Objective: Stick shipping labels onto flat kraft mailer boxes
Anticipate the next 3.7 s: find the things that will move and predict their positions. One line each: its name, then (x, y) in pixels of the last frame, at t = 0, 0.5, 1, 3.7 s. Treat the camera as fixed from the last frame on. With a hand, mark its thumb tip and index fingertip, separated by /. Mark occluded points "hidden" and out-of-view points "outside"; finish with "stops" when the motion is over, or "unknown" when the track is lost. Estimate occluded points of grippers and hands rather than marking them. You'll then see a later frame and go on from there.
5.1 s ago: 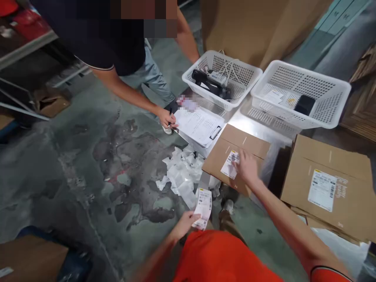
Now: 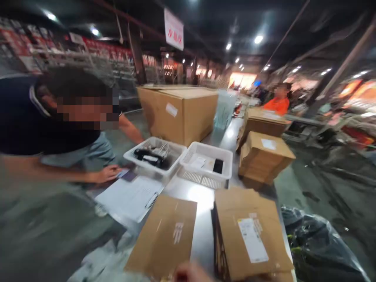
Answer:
flat kraft mailer box: (164, 237) (164, 237) (167, 216) (267, 222)
stack of labelled flat kraft boxes: (247, 241) (247, 241) (247, 241) (272, 232)
strip of shipping labels: hidden (149, 269) (126, 254) (214, 234)
left hand: (182, 235)/(182, 237) outside (121, 260)/(124, 256) (217, 218)/(224, 224)
right hand: (173, 281)/outside (166, 223)/(170, 215) (161, 229)/(168, 215) (283, 223)/(269, 222)

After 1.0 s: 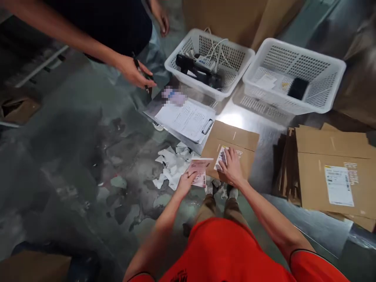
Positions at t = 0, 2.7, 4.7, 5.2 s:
flat kraft mailer box: (231, 152) outside hidden hidden
stack of labelled flat kraft boxes: (326, 176) outside hidden hidden
strip of shipping labels: (199, 172) (290, 181) (261, 215) (256, 227)
left hand: (197, 176)/(197, 173) (296, 167)/(301, 173) (273, 217)/(256, 204) (260, 227)/(252, 222)
right hand: (224, 161)/(229, 150) outside/(369, 185) unknown

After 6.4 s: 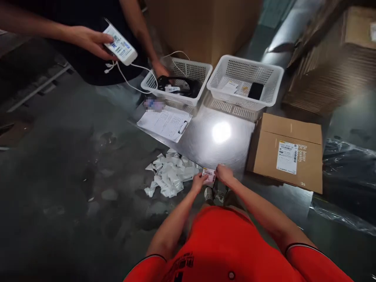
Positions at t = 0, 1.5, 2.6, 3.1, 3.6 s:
flat kraft mailer box: (290, 152) outside outside outside hidden
stack of labelled flat kraft boxes: (286, 155) outside outside outside hidden
left hand: (208, 174)/(207, 175) (334, 135)/(305, 127) outside/(370, 24) (345, 28)/(354, 26) (270, 156)/(272, 159)

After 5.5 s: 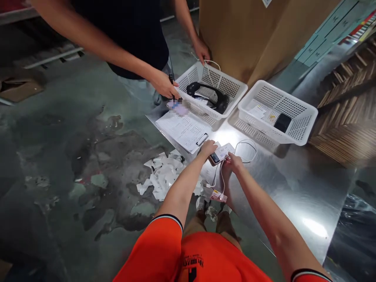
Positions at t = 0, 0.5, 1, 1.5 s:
white power bank with cable: (221, 154) (223, 157) (240, 168) (268, 187)
small white charger: hidden hidden (222, 149) (259, 170)

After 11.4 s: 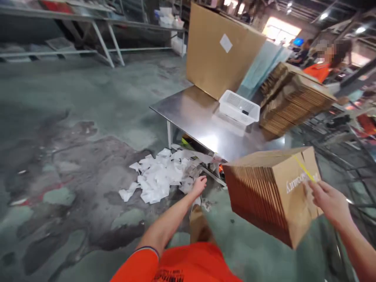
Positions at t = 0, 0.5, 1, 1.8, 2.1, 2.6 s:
strip of shipping labels: hidden (218, 159) (214, 164) (232, 104) (250, 118) (233, 128)
yellow-strapped bundle of flat kraft boxes: (273, 192) (262, 158) (251, 120) (234, 119) (229, 128) (231, 131)
right hand: (305, 183)/(308, 193) (272, 141)/(277, 147) (258, 109)/(265, 116) (256, 110)/(254, 111) (247, 140)/(243, 138) (243, 142)/(241, 140)

